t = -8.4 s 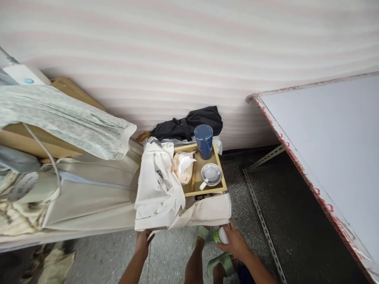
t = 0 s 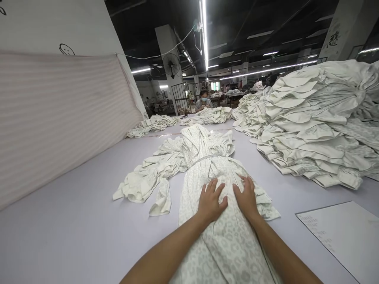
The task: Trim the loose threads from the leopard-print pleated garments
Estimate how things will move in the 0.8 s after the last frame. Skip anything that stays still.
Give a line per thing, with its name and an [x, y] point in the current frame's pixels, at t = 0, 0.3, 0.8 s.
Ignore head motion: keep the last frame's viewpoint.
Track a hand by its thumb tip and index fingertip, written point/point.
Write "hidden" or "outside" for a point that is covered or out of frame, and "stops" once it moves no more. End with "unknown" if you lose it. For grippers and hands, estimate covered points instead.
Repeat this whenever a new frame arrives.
left hand: [225, 197]/[224, 185] [224, 187]/[223, 177] [223, 172]/[223, 165]
right hand: [235, 183]/[240, 176] [254, 199]/[254, 190] [256, 210]/[258, 201]

